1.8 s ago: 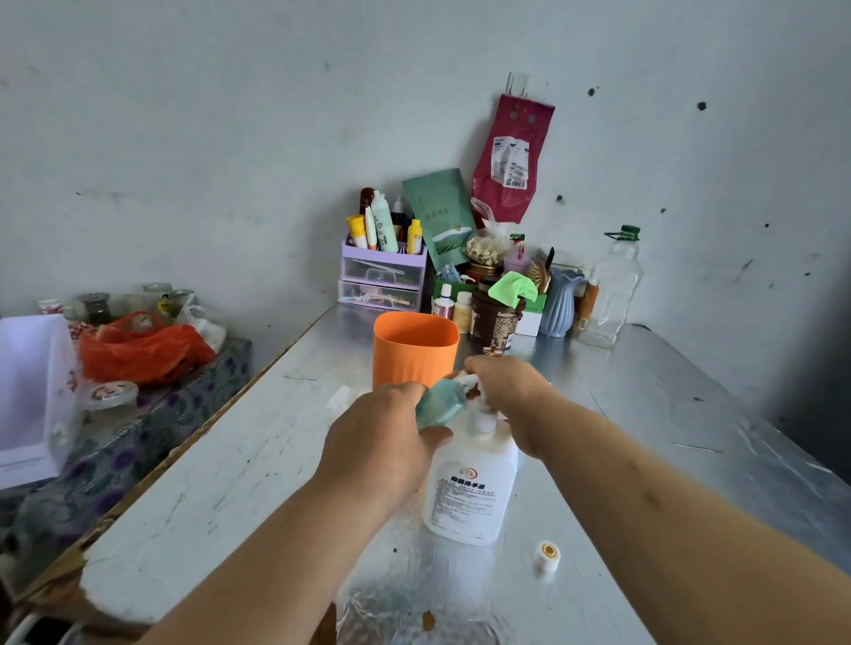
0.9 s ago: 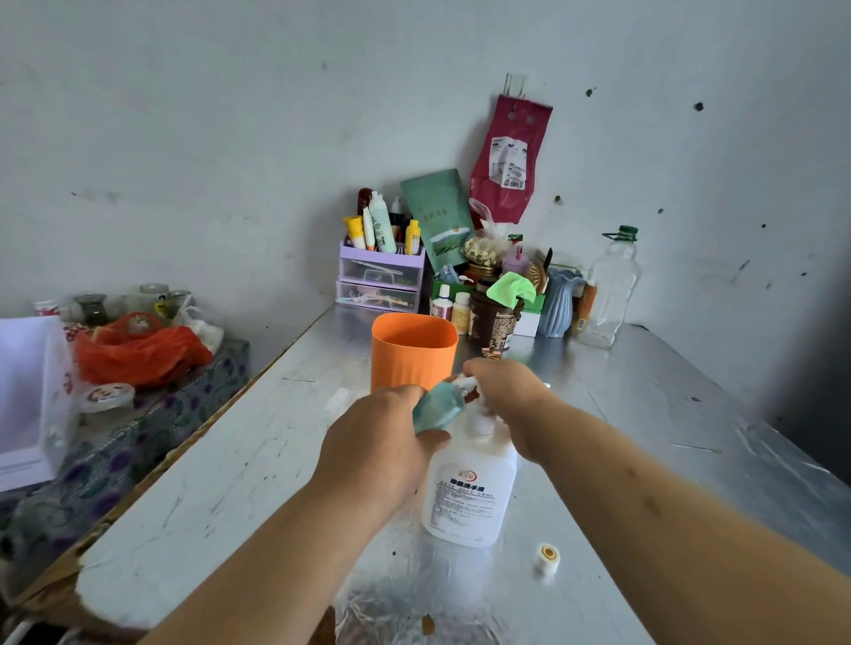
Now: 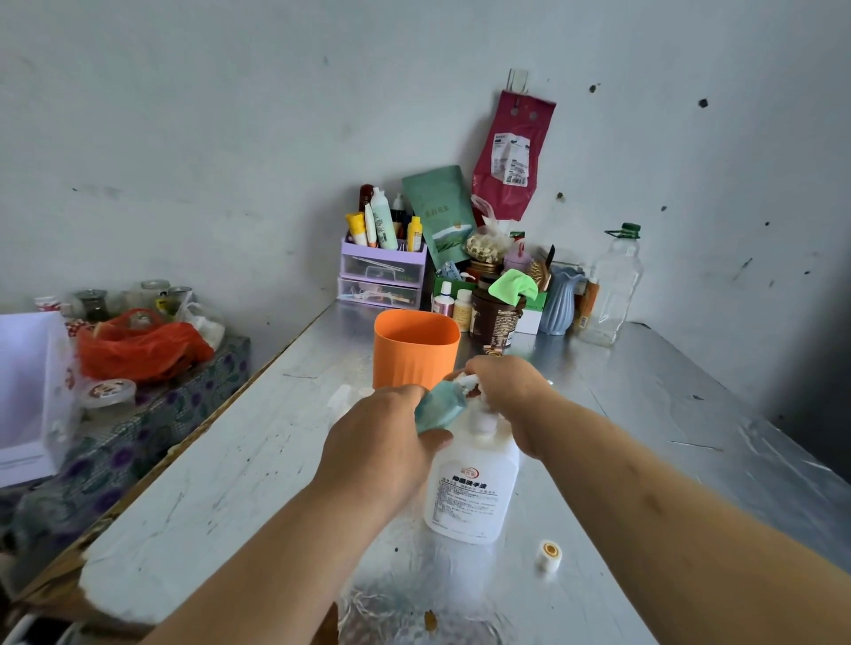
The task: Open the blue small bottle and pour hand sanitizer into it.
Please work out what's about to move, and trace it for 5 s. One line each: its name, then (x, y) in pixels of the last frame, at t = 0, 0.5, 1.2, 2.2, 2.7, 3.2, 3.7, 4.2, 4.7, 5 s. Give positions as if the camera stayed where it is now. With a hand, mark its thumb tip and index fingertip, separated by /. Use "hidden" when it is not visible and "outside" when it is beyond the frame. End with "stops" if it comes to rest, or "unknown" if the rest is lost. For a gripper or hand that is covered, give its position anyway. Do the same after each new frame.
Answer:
right hand: (468, 370)/(463, 381) (478, 375)/(460, 384) (478, 374)/(470, 381) (476, 366)/(471, 382) (479, 381)/(477, 393) (480, 371)/(475, 384) (475, 369)/(469, 392) (479, 354)/(459, 400) (468, 360)/(454, 405) (481, 352)/(448, 400)

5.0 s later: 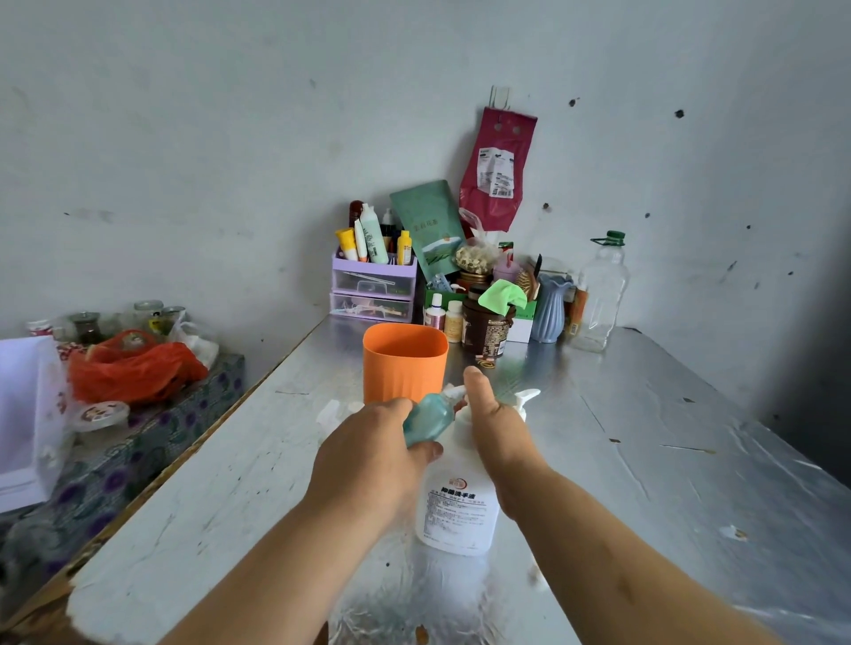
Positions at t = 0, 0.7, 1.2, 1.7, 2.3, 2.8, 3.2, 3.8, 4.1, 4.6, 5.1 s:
right hand: (463, 364)/(434, 413) (459, 380)/(441, 416) (459, 377)/(445, 408) stops

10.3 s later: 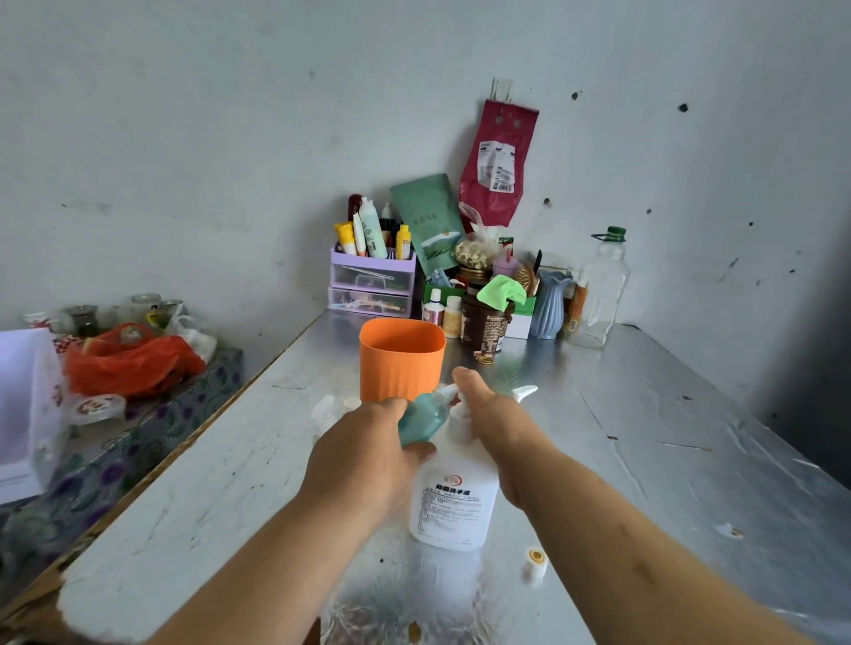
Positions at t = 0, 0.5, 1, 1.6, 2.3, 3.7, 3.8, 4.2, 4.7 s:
left hand: (437, 435)/(413, 424) (439, 431)/(413, 422) (435, 436)/(412, 423) (438, 435)/(412, 423) (439, 436)/(411, 427) (437, 435)/(410, 426) (434, 437)/(410, 428) (438, 438)/(418, 417) (435, 433)/(417, 401)
right hand: (455, 373)/(442, 411) (457, 372)/(446, 406) (451, 371)/(446, 405) (457, 371)/(447, 399) (454, 369)/(443, 407) (458, 373)/(447, 405) (455, 378)/(444, 405) (461, 372)/(452, 394) (450, 338)/(443, 378)

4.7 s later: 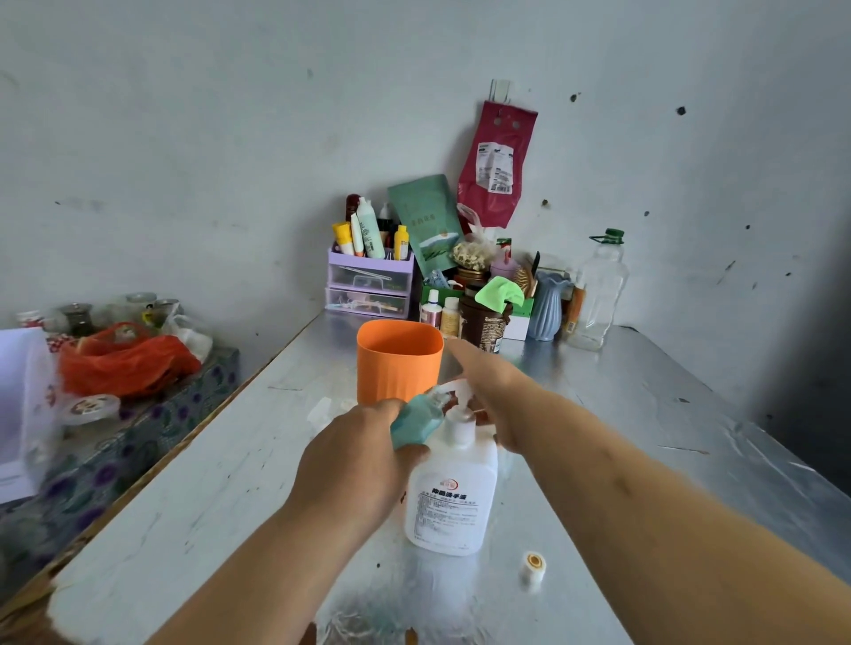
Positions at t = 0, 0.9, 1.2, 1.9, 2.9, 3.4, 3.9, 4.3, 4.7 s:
left hand: (430, 438)/(412, 406) (430, 445)/(417, 423) (433, 439)/(422, 416) (428, 445)/(422, 416) (434, 441)/(420, 407) stops
right hand: (445, 343)/(438, 383) (441, 384)/(437, 389) (443, 376)/(436, 382) (443, 387)/(434, 392) (435, 383)/(430, 387) (446, 379)/(437, 388) (439, 334)/(428, 384) (444, 339)/(440, 375) (442, 367)/(438, 390)

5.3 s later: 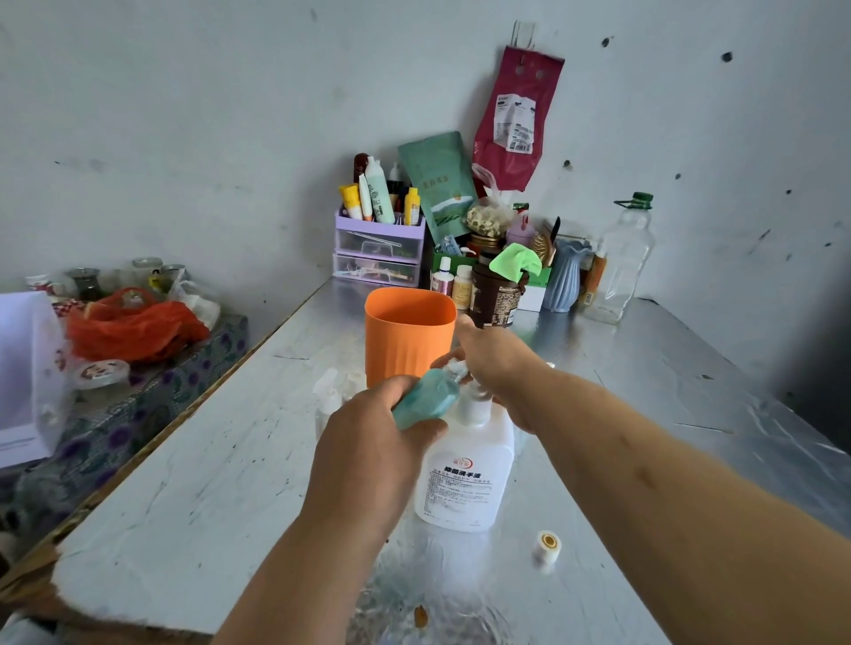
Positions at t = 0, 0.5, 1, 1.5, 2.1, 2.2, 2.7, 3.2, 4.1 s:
right hand: (460, 313)/(444, 357) (460, 301)/(438, 355) (462, 319)/(450, 358) (462, 309)/(441, 356) (463, 343)/(454, 356) (464, 350)/(453, 362) (461, 322)/(443, 362) (466, 353)/(456, 362) (465, 348)/(453, 354)

